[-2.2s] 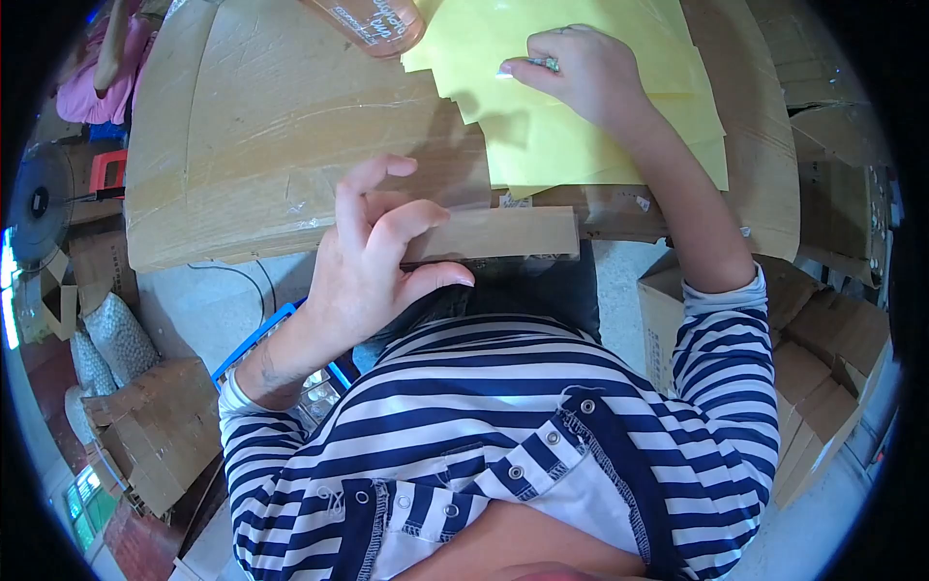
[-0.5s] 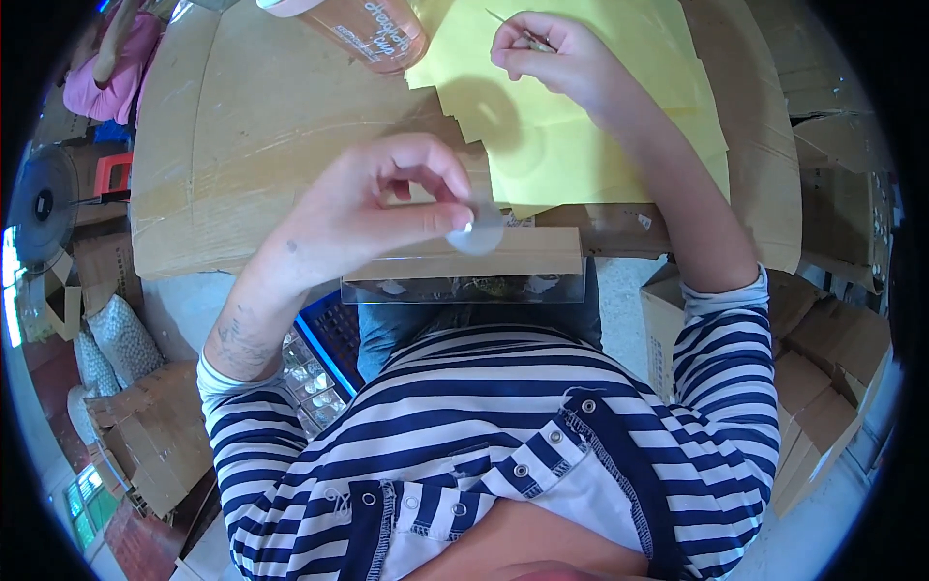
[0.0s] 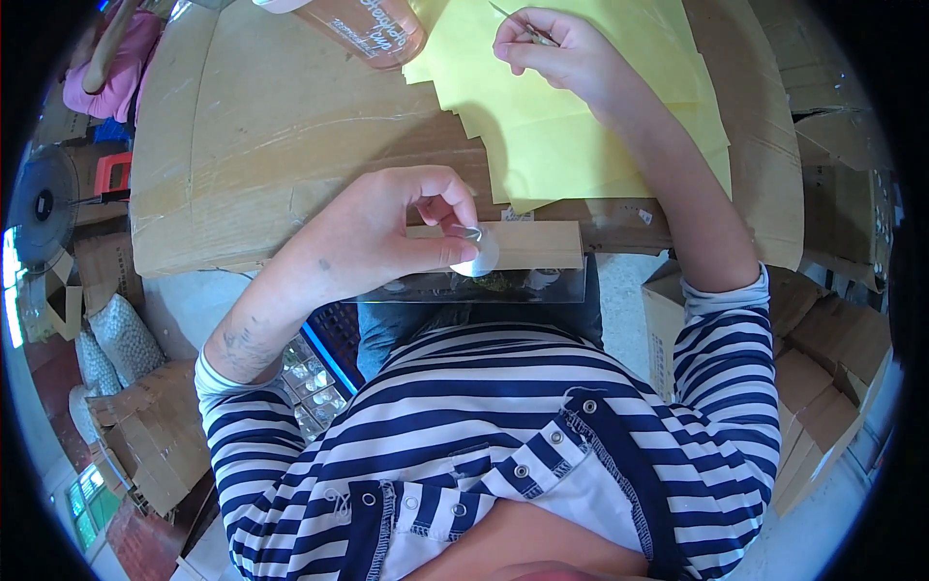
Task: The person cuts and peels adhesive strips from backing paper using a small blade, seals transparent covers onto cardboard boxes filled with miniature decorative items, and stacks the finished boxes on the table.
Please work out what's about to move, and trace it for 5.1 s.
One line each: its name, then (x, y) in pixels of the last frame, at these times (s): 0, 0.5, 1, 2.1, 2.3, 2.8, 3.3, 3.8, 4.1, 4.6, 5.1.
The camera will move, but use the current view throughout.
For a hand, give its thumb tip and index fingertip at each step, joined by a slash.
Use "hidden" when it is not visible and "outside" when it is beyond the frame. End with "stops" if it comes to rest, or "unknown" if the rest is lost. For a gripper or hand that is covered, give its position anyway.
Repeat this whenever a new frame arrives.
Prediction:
cardboard ornament box with clear cover: (467, 259) (471, 252) (474, 250) (478, 269) (467, 287) (464, 282) (438, 250) (466, 247) stops
small knife: (525, 29) (526, 29) (548, 249) (562, 248) (555, 276) (565, 273) (601, 221) (517, 44) (512, 40) (518, 57) (519, 47)
clear round sticker: (473, 251) (468, 233) (480, 227) hidden hidden hidden hidden hidden hidden hidden hidden
left hand: (474, 258)/(462, 235) (463, 249)/(455, 220) (462, 230)/(456, 204) (515, 215)/(494, 208) (516, 243)/(505, 237) (415, 252)/(439, 245) (397, 303)/(343, 206) (471, 275)/(460, 191) (471, 100)/(471, 60) (478, 94)/(472, 51) (481, 90)/(467, 38)
right hand: (497, 51)/(502, 55) (495, 54)/(499, 57) (530, 284)/(531, 227) (532, 276)/(536, 228) (527, 306)/(532, 257) (538, 289)/(538, 244) (571, 228)/(582, 183) (493, 47)/(529, 49) (494, 45)/(529, 50) (495, 66)/(528, 63) (501, 54)/(534, 55)

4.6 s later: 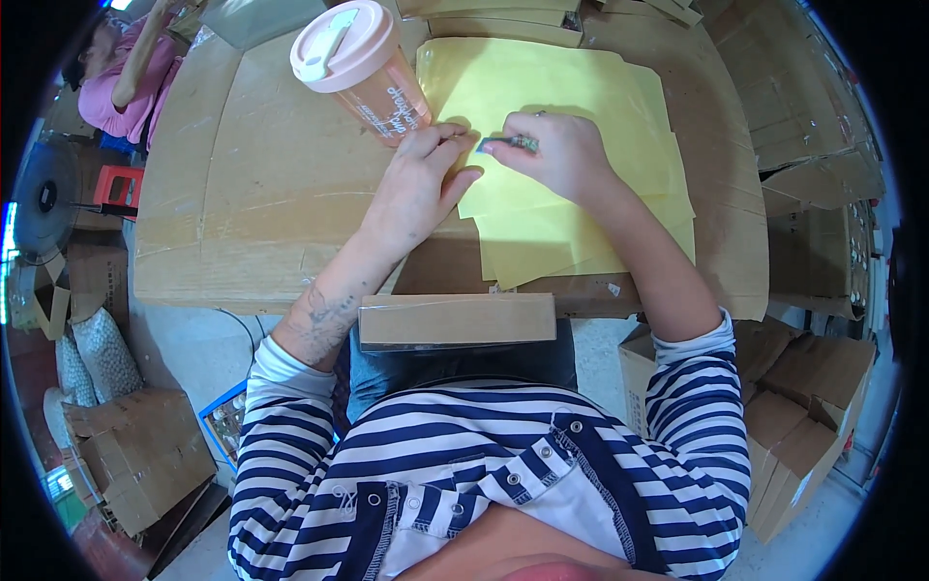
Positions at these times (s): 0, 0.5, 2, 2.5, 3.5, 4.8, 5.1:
cardboard ornament box with clear cover: (457, 320) (457, 320) (457, 320) (457, 320) (457, 320) (452, 304) (478, 352)
small knife: (511, 142) (513, 132) (515, 136) (515, 137) (514, 136) (513, 135) (523, 113)
clear round sticker: hidden hidden (462, 314) (472, 297) hidden hidden hidden
left hand: (474, 176)/(472, 135) (477, 173)/(469, 124) (461, 295)/(489, 214) (465, 299)/(499, 214) (469, 296)/(481, 203) (416, 340)/(381, 283) (410, 371)/(396, 317)
right hand: (490, 151)/(520, 147) (496, 139)/(525, 139) (494, 145)/(530, 145) (495, 143)/(530, 145) (494, 144)/(528, 146) (498, 138)/(529, 144) (504, 121)/(530, 133)

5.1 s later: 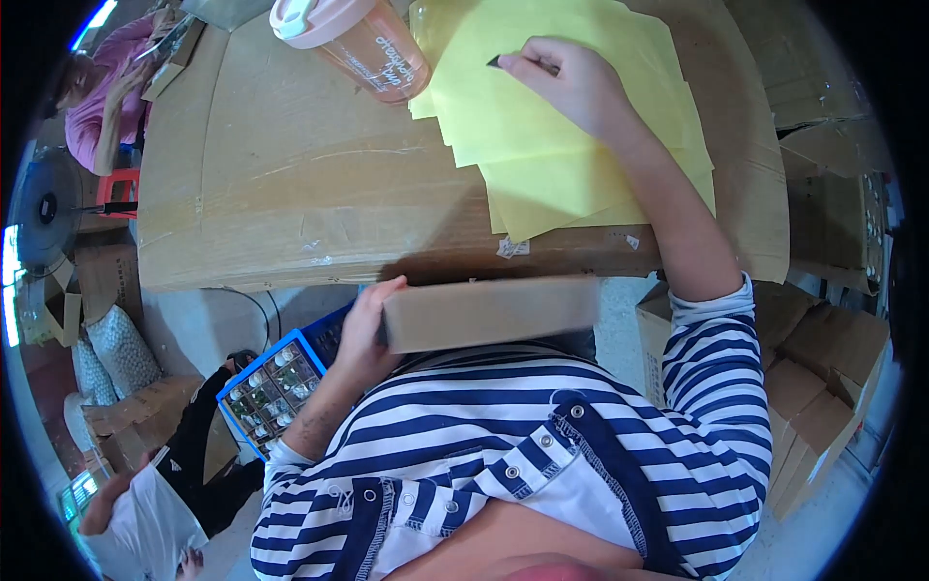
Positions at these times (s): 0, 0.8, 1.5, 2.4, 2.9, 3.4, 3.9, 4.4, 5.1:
cardboard ornament box with clear cover: (491, 314) (474, 283) (474, 283) (474, 283) (474, 283) (479, 273) (482, 298) (514, 269) (478, 298)
left hand: (421, 337)/(402, 281) (492, 173)/(498, 123) (477, 94)/(478, 61) (477, 273)/(468, 257) (471, 322)/(466, 221) (472, 308)/(481, 256) (460, 322)/(435, 270) (441, 330)/(426, 283) (465, 325)/(479, 270)
right hand: (503, 71)/(531, 83) (501, 60)/(515, 55) (505, 75)/(527, 76) (510, 70)/(533, 70) (511, 69)/(533, 70) (510, 69)/(534, 72) (521, 71)/(545, 71) (518, 67)/(539, 68) (515, 54)/(533, 60)

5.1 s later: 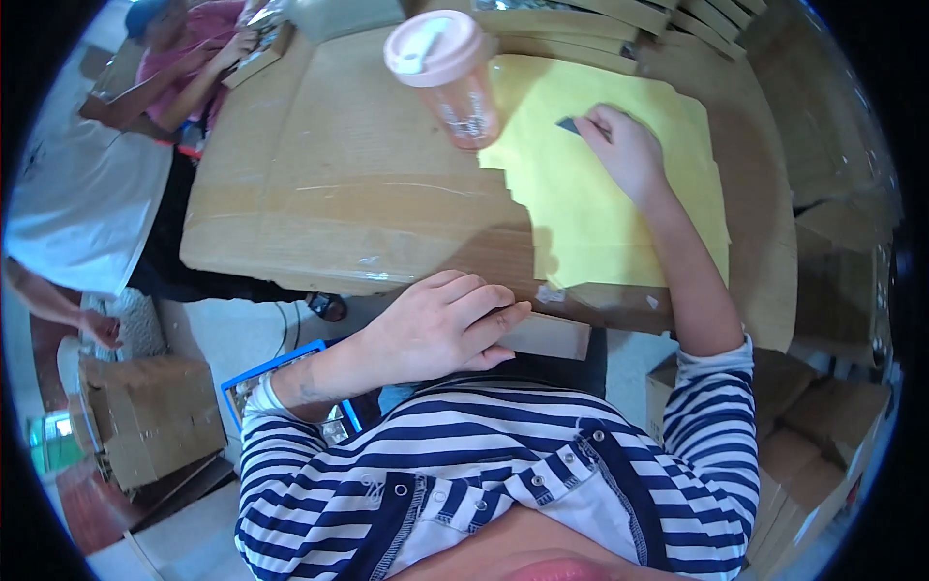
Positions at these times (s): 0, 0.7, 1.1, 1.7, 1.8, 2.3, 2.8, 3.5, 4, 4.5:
small knife: (581, 128) (580, 124) (579, 128) (582, 128) (581, 129) (583, 126) (594, 153) (617, 225) (601, 255) (616, 266)
clear round sticker: hidden hidden hidden hidden hidden (564, 181) (595, 280) (554, 253) (555, 256) (570, 259)
left hand: (502, 354)/(525, 307) (512, 264)/(533, 237) (535, 148)/(540, 110) (534, 141)/(545, 115) (534, 141)/(542, 118) (560, 188)/(552, 170) (572, 276)/(574, 257) (539, 263)/(538, 247) (538, 272)/(542, 254) (547, 271)/(549, 202)
right hand: (579, 125)/(593, 133) (585, 123)/(586, 118) (583, 128)/(586, 123) (583, 128)/(585, 123) (584, 128)/(587, 123) (583, 121)/(589, 118) (581, 120)/(588, 116) (585, 240)/(566, 246) (560, 264)/(567, 244) (588, 261)/(600, 249)

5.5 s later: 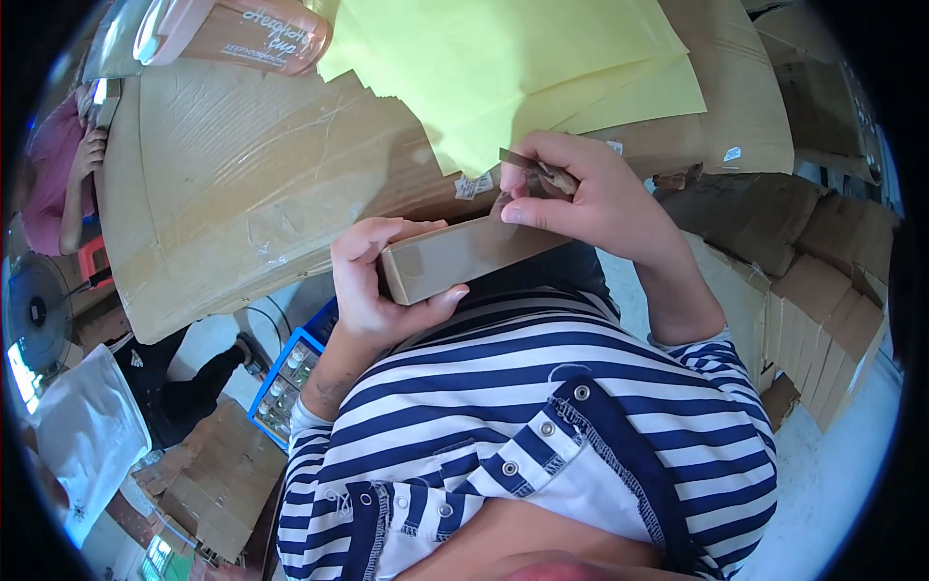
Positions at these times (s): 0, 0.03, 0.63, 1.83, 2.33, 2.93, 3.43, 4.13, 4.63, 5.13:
cardboard ornament box with clear cover: (479, 250) (478, 251) (459, 250) (196, 175) hidden hidden hidden hidden hidden hidden
small knife: (540, 170) (538, 169) (504, 211) outside stops
cardboard ornament box with clear cover: hidden hidden hidden hidden hidden hidden (152, 156) (217, 243) (170, 291) (170, 291)
left hand: (467, 290)/(400, 221) (466, 291)/(398, 223) (458, 286)/(381, 222) (125, 341)/(116, 261) unknown
right hand: (510, 212)/(516, 190) (508, 212)/(513, 190) (494, 224)/(492, 190) (476, 150)/outside unknown

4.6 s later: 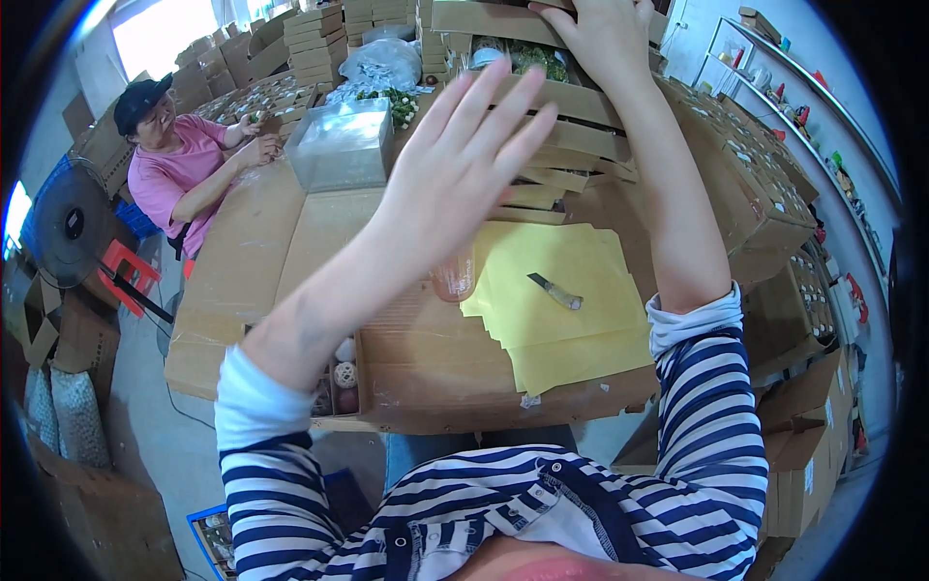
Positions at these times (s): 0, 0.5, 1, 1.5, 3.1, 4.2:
cardboard ornament box with clear cover: (549, 4) (555, 3) (560, 2) (576, 3) hidden (647, 145)
small stack of cardboard ornament boxes: (544, 64) (558, 52) (554, 57) (579, 67) (688, 152) (634, 208)
left hand: (488, 188)/(547, 107) (524, 108)/(537, 34) (523, 94)/outside (470, 12)/(469, 5) (645, 5)/(673, 76) (579, 172)/(591, 187)
right hand: (547, 7)/outside (555, 6)/outside (657, 35)/(647, 30) (667, 55)/(633, 45) (794, 127)/(755, 110) (680, 189)/(659, 193)

